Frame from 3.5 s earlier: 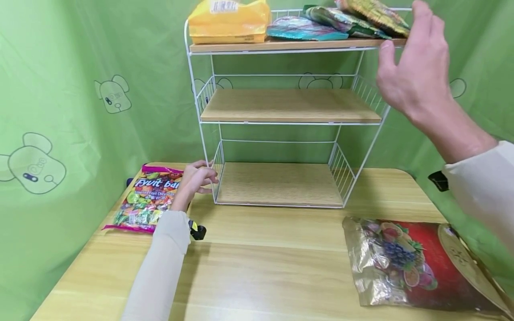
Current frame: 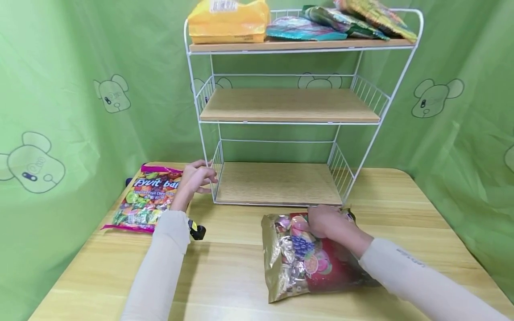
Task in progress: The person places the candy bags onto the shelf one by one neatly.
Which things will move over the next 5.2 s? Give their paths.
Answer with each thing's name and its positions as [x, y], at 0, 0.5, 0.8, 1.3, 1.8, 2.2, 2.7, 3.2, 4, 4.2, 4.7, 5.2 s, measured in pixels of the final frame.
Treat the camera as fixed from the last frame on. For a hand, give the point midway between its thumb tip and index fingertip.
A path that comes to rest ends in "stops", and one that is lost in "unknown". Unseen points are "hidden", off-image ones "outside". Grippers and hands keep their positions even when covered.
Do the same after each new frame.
large red and gold mixed fruit candy bag: [325, 256] [325, 255] [324, 255] [325, 255] [325, 255] [326, 255] [313, 252] [298, 246] [292, 242] stops
right hand: [319, 223] [321, 209] [337, 209] [359, 225] [360, 234] [358, 228] [339, 208] [311, 197] [300, 196] [309, 189] [338, 209] [334, 238]

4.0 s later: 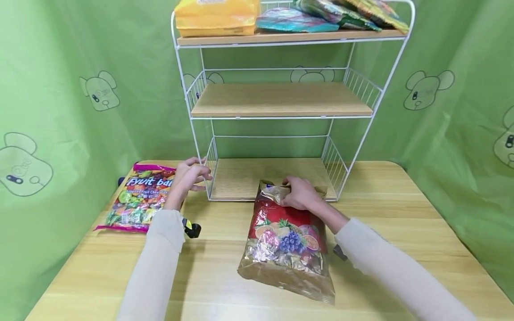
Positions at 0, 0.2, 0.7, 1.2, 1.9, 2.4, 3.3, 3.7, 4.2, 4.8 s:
large red and gold mixed fruit candy bag: [288, 237] [287, 237] [287, 237] [287, 237] [288, 237] [288, 237] [287, 235] [286, 232] [284, 229] [290, 210]
right hand: [295, 191] [304, 184] [333, 203] [329, 232] [313, 223] [322, 209] [307, 214] [305, 203] [312, 190] [319, 169]

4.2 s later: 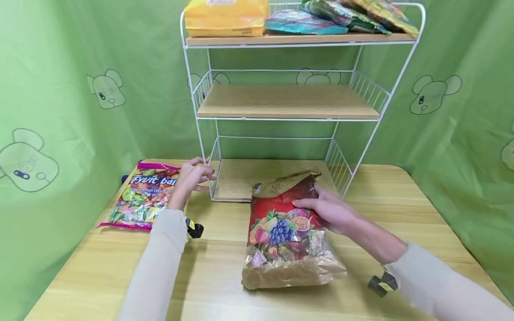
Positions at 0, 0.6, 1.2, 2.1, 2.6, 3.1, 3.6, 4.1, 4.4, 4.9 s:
large red and gold mixed fruit candy bag: [288, 231] [294, 212] [306, 187] [298, 104] [300, 104] [290, 100] [299, 101] [298, 101] [296, 100] [292, 101]
right hand: [316, 192] [324, 171] [329, 140] [347, 73] [346, 75] [331, 78] [336, 86] [348, 72] [317, 90] [311, 102]

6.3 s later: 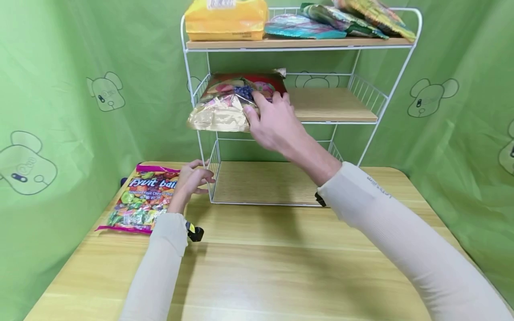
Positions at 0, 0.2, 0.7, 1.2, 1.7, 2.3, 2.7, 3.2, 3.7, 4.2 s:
right hand: [263, 98] [263, 96] [266, 96] [289, 85] [316, 105] [330, 157] [352, 190] [359, 163] [356, 165] [355, 164]

